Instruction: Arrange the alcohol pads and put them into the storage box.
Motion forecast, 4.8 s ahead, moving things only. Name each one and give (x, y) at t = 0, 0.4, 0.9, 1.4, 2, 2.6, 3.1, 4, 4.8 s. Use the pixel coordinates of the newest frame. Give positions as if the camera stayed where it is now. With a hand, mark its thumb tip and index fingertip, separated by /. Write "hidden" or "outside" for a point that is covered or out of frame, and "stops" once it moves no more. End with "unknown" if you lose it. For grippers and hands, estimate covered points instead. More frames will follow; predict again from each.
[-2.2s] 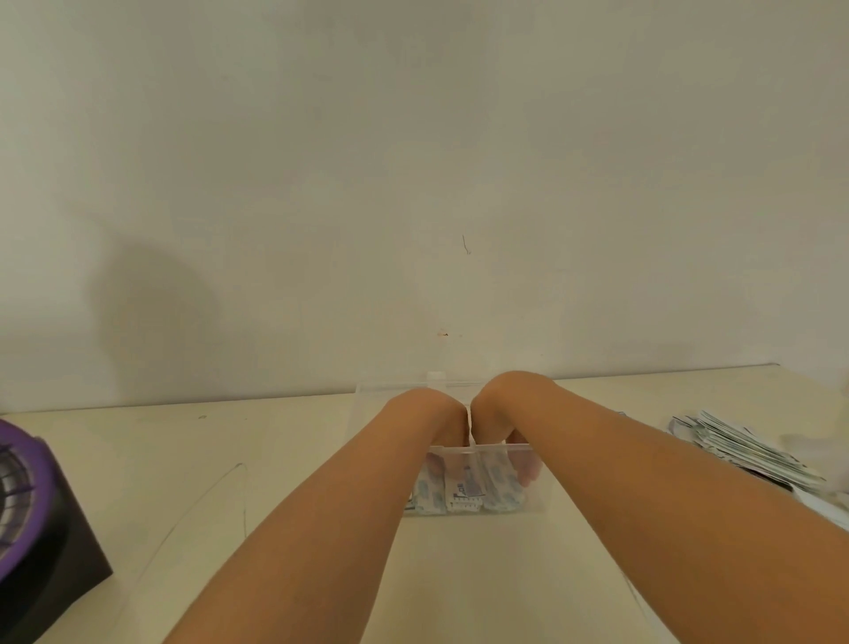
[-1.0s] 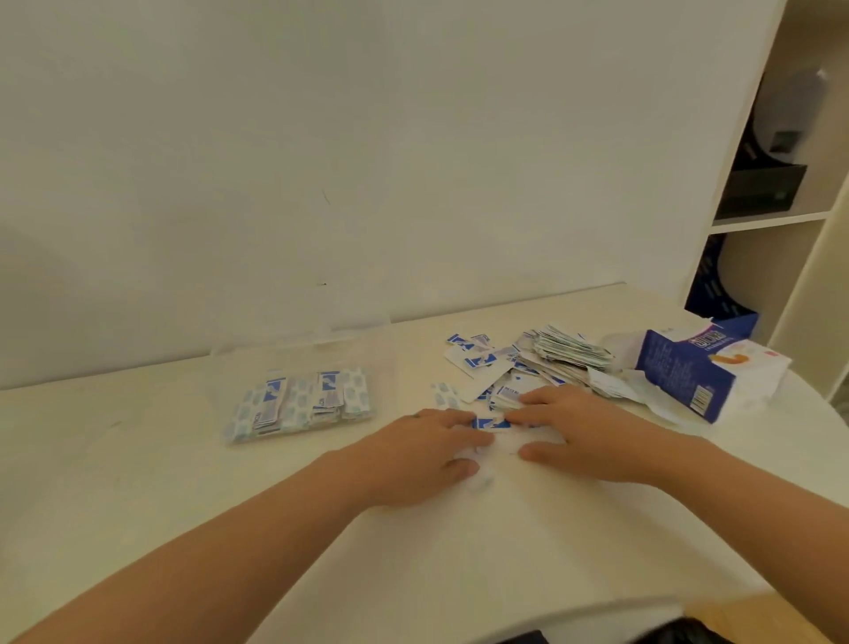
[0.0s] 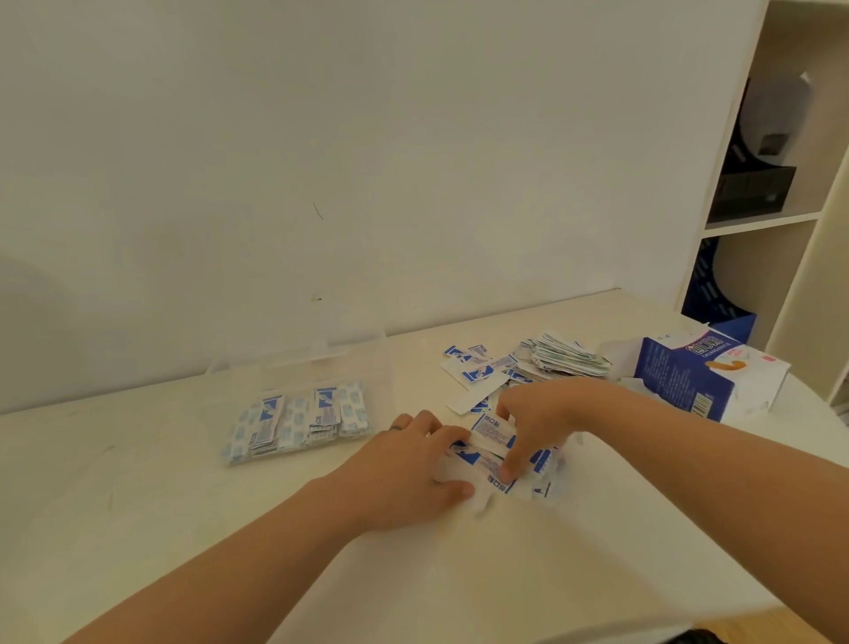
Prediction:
bunch of mixed pad packets: (496, 453) (483, 445) (396, 393) (295, 508) (314, 504) (310, 522) (304, 534) stops
pale patterned packet: (407, 453) (407, 453) (407, 453) (407, 453) (407, 453) (407, 453) (426, 455) (452, 457) hidden
left hand: (476, 476)/(479, 419) (483, 471)/(467, 374) (333, 450)/(344, 428) (294, 502)/(291, 452) (305, 526)/(298, 459) (318, 554)/(315, 481) (300, 542)/(321, 496) (306, 548)/(320, 499) (305, 580)/(304, 459)
right hand: (494, 479)/(498, 424) (487, 464)/(485, 435) (404, 406)/(409, 391) (304, 520)/(295, 463) (319, 544)/(304, 453) (340, 527)/(299, 478) (327, 500)/(325, 466) (439, 474)/(426, 421) (321, 540)/(310, 455)

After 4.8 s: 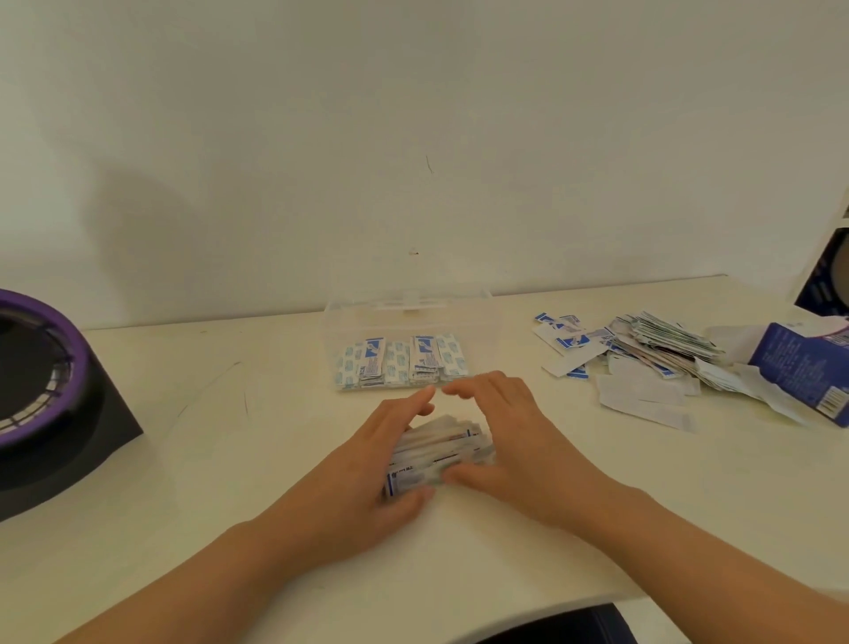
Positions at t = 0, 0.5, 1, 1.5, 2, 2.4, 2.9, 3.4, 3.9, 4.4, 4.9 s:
bunch of mixed pad packets: (435, 455) (422, 456) (414, 457) (409, 427) (403, 445) (389, 436) (376, 429) (353, 417) (364, 425) (376, 435) (373, 436)
pale patterned packet: hidden hidden hidden (417, 416) (421, 444) (454, 425) (506, 463) (506, 463) (506, 463) hidden hidden
blue and white pad packet: hidden hidden hidden hidden hidden (416, 423) (422, 421) (435, 444) (435, 444) (435, 444) hidden
pale patterned packet: hidden hidden hidden hidden hidden hidden (399, 428) (388, 410) (502, 435) (511, 465) (511, 465)
blue and white pad packet: hidden hidden hidden hidden hidden hidden hidden (366, 403) (381, 414) (429, 412) (442, 454)
white-backed packet: hidden hidden hidden hidden hidden hidden hidden hidden hidden (397, 435) (417, 427)
left hand: (435, 491)/(443, 385) (448, 517)/(413, 368) (437, 481)/(424, 378) (421, 402)/(451, 403) (436, 439)/(449, 414) (415, 432)/(423, 415) (413, 422)/(418, 401) (386, 416)/(389, 401) (385, 415)/(395, 397) (410, 420)/(420, 402) (415, 424)/(421, 407)
right hand: (440, 462)/(433, 387) (438, 462)/(409, 404) (428, 462)/(409, 439) (404, 441)/(377, 446) (414, 416)/(433, 422) (446, 390)/(445, 385) (404, 411)/(403, 409) (399, 377)/(401, 358) (548, 426)/(499, 437) (418, 400)/(424, 396) (403, 401)/(406, 398)

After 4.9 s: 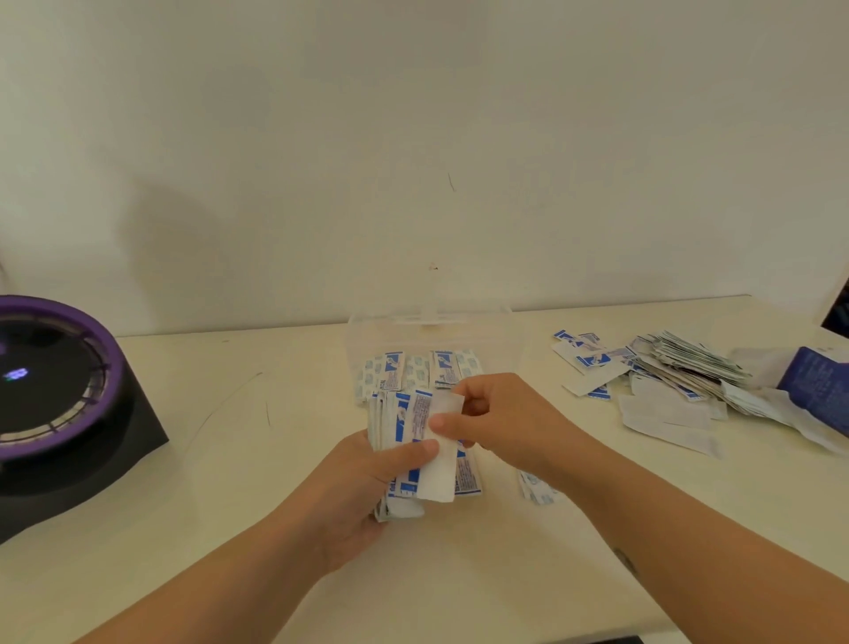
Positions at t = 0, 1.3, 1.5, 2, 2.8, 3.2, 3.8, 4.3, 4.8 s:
bunch of mixed pad packets: (397, 451) (416, 475) (402, 463) (389, 455) (374, 445) (402, 459) (401, 470) (397, 470) (387, 461)
white-backed packet: (442, 445) (540, 478) (540, 478) (540, 478) (540, 478) hidden hidden hidden hidden
blue and white pad packet: (413, 442) (462, 448) (456, 428) (458, 420) (462, 457) (464, 479) stops
few pale patterned packets: hidden hidden hidden hidden (393, 436) (448, 442) (457, 459) (447, 468) (508, 412)
left hand: (438, 441)/(445, 424) (462, 455)/(473, 450) (426, 447)/(443, 437) (418, 441)/(420, 426) (398, 426)/(405, 410) (425, 437)/(440, 423) (448, 448)/(449, 430) (437, 447)/(445, 435) (405, 424)/(417, 424)
right hand: (427, 417)/(429, 415) (462, 415)/(465, 397) (456, 404)/(464, 393) (460, 401)/(460, 381) (454, 411)/(457, 390) (445, 401)/(444, 405) (444, 427)/(442, 400) (442, 435)/(434, 416) (519, 408)/(504, 406)

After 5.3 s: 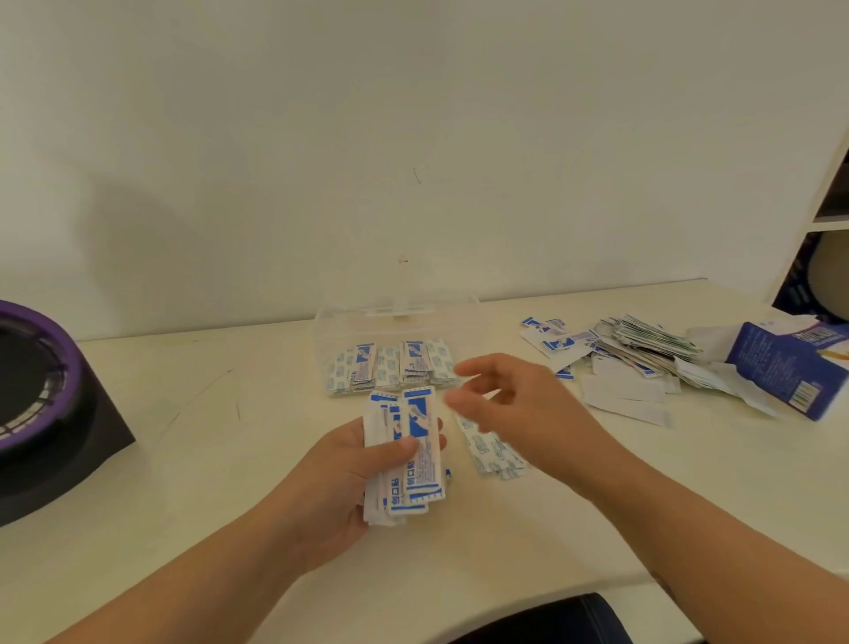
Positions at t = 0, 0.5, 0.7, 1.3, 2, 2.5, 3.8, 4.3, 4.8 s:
bunch of mixed pad packets: (401, 455) (369, 444) (358, 446) (352, 453) (354, 453) (354, 432) (342, 418) (376, 430) (367, 440)
stack of blue and white pad packets: (421, 444) (387, 417) (386, 421) (379, 421) (379, 421) (395, 448) stops
pale patterned packet: hidden hidden hidden hidden hidden hidden (353, 411) (415, 427) (473, 429)
blue and white pad packet: hidden hidden hidden hidden hidden hidden hidden (377, 401) (369, 435)
left hand: (420, 448)/(438, 429) (391, 433)/(406, 411) (394, 426)/(400, 408) (386, 424)/(397, 422) (397, 422)/(402, 416) (362, 417)/(376, 391) (360, 403)/(358, 381) (394, 419)/(409, 395) (378, 418)/(400, 408)
right hand: (444, 393)/(447, 371) (401, 403)/(405, 388) (401, 407)/(398, 388) (391, 407)/(391, 388) (389, 406)/(389, 389) (412, 362)/(417, 341) (451, 435)/(396, 438) (398, 403)/(393, 398) (537, 417)/(481, 417)

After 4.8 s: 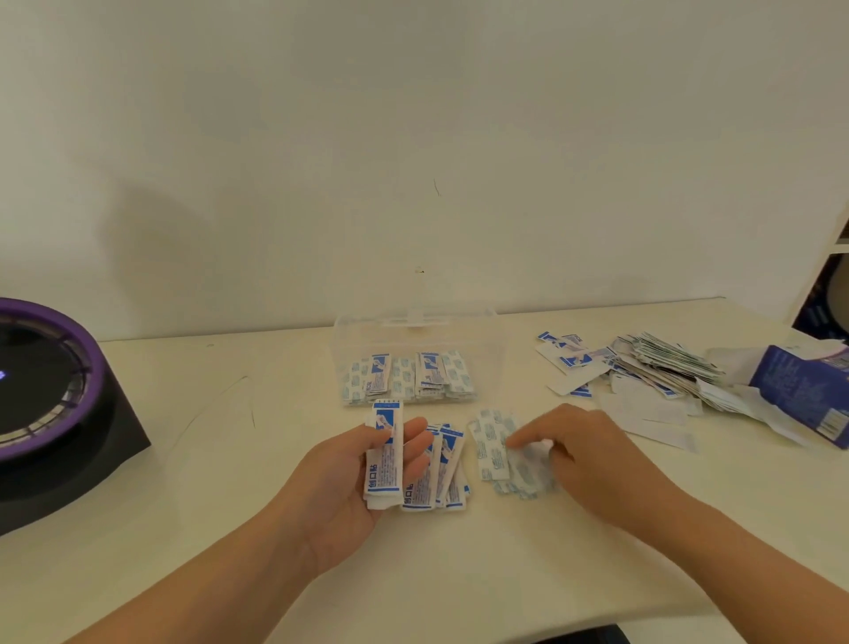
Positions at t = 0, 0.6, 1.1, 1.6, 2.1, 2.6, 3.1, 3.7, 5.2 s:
bunch of mixed pad packets: (385, 454) (396, 470) (375, 454) hidden hidden hidden hidden hidden hidden
stack of blue and white pad packets: (439, 469) (439, 469) (439, 469) (439, 469) (439, 469) (444, 469) (443, 469) (425, 455) (418, 457)
pale patterned packet: (492, 446) (496, 477) (496, 477) (496, 477) hidden hidden hidden hidden hidden
blue and white pad packet: (386, 449) (426, 456) (428, 468) (428, 468) hidden hidden hidden hidden hidden
pale patterned packet: hidden (396, 470) (391, 446) (360, 431) (497, 412) hidden hidden hidden hidden
left hand: (396, 432)/(418, 422) (423, 442)/(445, 427) (399, 422)/(413, 399) (355, 373)/(381, 352) (460, 457)/(463, 424) (433, 470)/(455, 455) (438, 464)/(419, 446) (439, 469)/(407, 377) (400, 448)/(422, 410)
right hand: (557, 436)/(500, 434) (423, 423)/(431, 433) (400, 400)/(403, 398) (464, 401)/(432, 402) (501, 396)/(499, 376) (471, 460)/(492, 404) (411, 454)/(425, 403) (427, 447)/(423, 425) (430, 456)/(403, 407)

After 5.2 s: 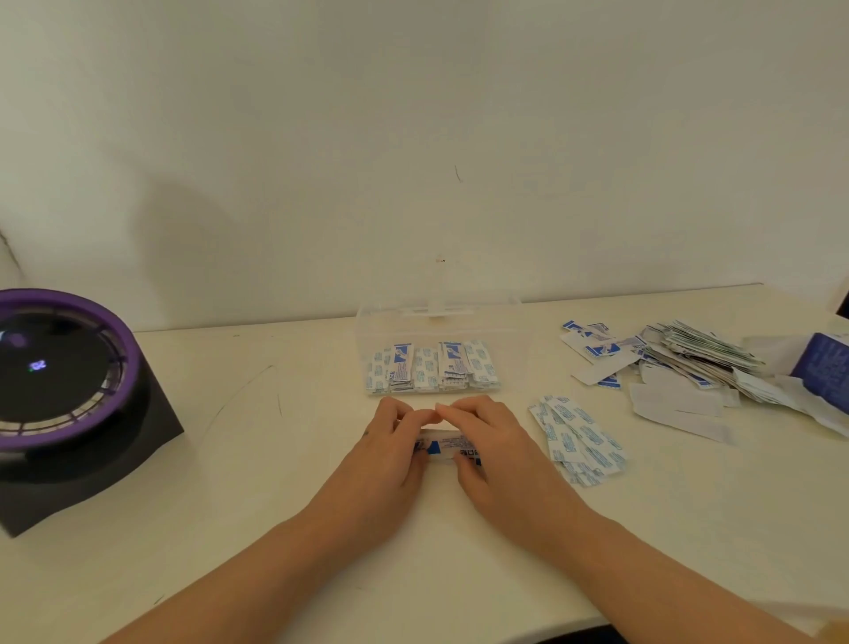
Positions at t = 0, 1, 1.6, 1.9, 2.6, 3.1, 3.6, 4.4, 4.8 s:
stack of blue and white pad packets: (446, 446) (442, 445) (460, 357) (457, 354) (506, 339) (500, 263) (509, 338) (506, 358) (507, 363)
left hand: (425, 437)/(447, 399) (426, 443)/(440, 379) (463, 332)/(482, 316) (468, 319)/(486, 313) (529, 340)/(550, 338) (502, 264)/(509, 267) (496, 319)/(489, 303) (477, 349)/(464, 359) (482, 347)/(467, 355)
right hand: (455, 446)/(428, 396) (454, 437)/(425, 405) (451, 358)/(424, 348) (479, 421)/(479, 279) (507, 327)/(492, 253) (501, 241)/(496, 229) (504, 318)/(506, 308) (494, 302)/(492, 307) (502, 319)/(496, 332)

